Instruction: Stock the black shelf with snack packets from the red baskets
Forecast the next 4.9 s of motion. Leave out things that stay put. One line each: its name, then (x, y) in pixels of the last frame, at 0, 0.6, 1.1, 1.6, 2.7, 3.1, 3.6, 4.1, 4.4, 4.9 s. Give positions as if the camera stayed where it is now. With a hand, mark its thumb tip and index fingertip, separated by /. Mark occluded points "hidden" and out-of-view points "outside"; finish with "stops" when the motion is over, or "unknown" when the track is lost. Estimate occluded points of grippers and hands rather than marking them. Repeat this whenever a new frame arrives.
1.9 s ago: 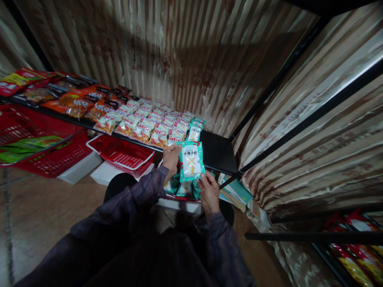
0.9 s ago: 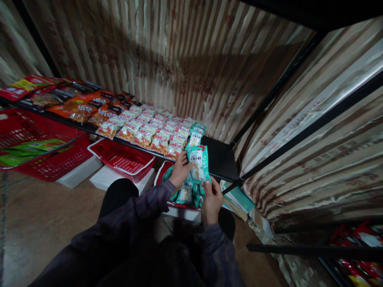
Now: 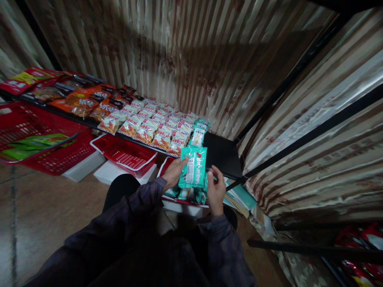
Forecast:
teal snack packet: (193, 167) (197, 173) (198, 168) (194, 158) (197, 160) (197, 161) (195, 162) (194, 162) (196, 163) (203, 166)
left hand: (192, 156)/(193, 160) (196, 167)/(198, 169) (192, 170)/(192, 171) (189, 162)/(190, 163) (195, 170)/(193, 164) (196, 166)/(194, 164) (197, 166)/(192, 164) (195, 164)/(191, 164) (195, 166)/(191, 166) (197, 175)/(203, 173)
right hand: (210, 173)/(210, 167) (212, 161)/(209, 162) (212, 159)/(209, 160) (199, 174)/(198, 173) (202, 175)/(201, 175) (202, 177)/(201, 174) (201, 178)/(199, 176) (202, 178)/(202, 175) (199, 179)/(202, 170) (199, 178)/(202, 170)

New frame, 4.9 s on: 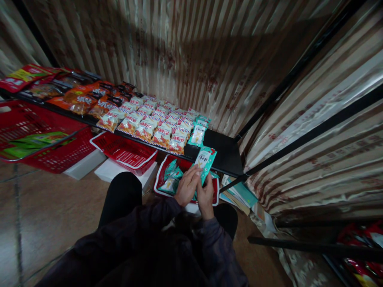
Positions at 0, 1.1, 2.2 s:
teal snack packet: (203, 163) (205, 162) (200, 139)
left hand: (197, 173)/(203, 171) (193, 171)/(194, 164) (195, 155)/(196, 145)
right hand: (199, 176)/(202, 168) (207, 170)/(206, 168) (201, 146)/(202, 145)

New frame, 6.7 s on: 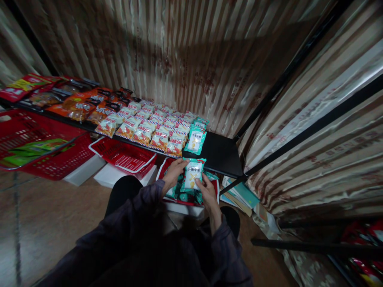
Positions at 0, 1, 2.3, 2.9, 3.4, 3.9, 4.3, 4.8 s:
teal snack packet: (193, 175) (195, 179) (191, 169) (197, 168) (192, 170) (191, 166) (192, 169) (196, 172)
right hand: (196, 179)/(198, 170) (207, 164)/(207, 165) (195, 179)/(198, 182) (196, 183)/(193, 184) (192, 186)/(187, 188) (201, 182)/(203, 181) (198, 182)/(201, 184) (201, 186)/(204, 188)

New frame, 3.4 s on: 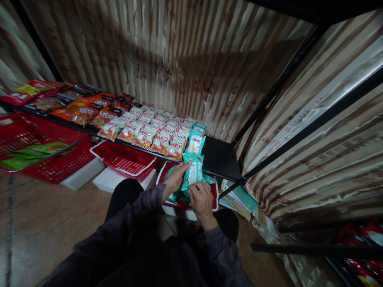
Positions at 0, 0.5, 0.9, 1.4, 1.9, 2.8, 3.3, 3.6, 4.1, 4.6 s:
teal snack packet: (193, 172) (192, 169) (193, 172) (196, 174) (198, 176) (200, 179) (198, 180) (197, 182) (209, 177) (214, 177)
left hand: (195, 163)/(195, 163) (186, 158)/(190, 158) (189, 161)/(192, 161) (195, 161)/(194, 163) (195, 160)/(192, 162) (197, 161)/(194, 164) (196, 159)/(193, 162) (201, 165)/(200, 167) (200, 173)/(197, 173) (197, 177)/(195, 177)
right hand: (193, 188)/(187, 191) (201, 185)/(203, 184) (198, 184)/(201, 187) (201, 188)/(204, 190) (202, 190)/(205, 192) (211, 189)/(211, 193) (211, 191)/(207, 192) (209, 182)/(211, 176) (217, 172)/(215, 173) (224, 172)/(223, 172)

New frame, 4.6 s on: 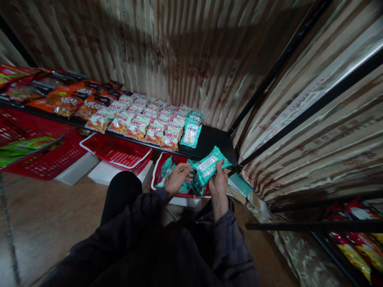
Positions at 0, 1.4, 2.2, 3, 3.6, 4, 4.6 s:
teal snack packet: (210, 166) (200, 162) (201, 166) (199, 152) (191, 141) stops
left hand: (193, 167)/(190, 167) (195, 177)/(196, 164) (198, 186)/(206, 176) (192, 161)/(193, 153) (186, 152)/(187, 141) (187, 155)/(186, 142) (186, 155)/(184, 140)
right hand: (219, 161)/(219, 161) (208, 164)/(208, 161) (206, 168)/(205, 167) unknown

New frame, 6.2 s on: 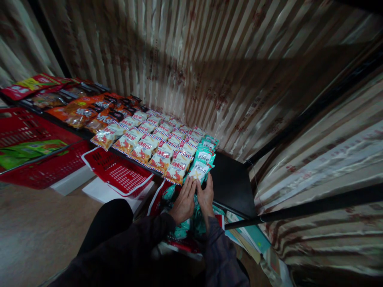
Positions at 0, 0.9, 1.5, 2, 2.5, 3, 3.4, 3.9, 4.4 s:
white and orange snack packet: (176, 171) (176, 171) (176, 171) (176, 166) (174, 166) (178, 163) (178, 161) (180, 159) (181, 159)
left hand: (190, 199)/(196, 181) (186, 202)/(193, 185) (161, 176)/(161, 162) (160, 172)/(161, 159) (162, 172)/(163, 159) (164, 171)/(167, 163) (162, 171)/(165, 162) (168, 175)/(174, 164) (171, 176)/(175, 165)
right hand: (199, 180)/(208, 173) (202, 191)/(209, 182) (171, 182)/(176, 169) (169, 174)/(175, 162) (175, 170)/(180, 158) (170, 169)/(174, 160) (173, 166)/(177, 156) (174, 168)/(181, 157) (176, 172)/(183, 160)

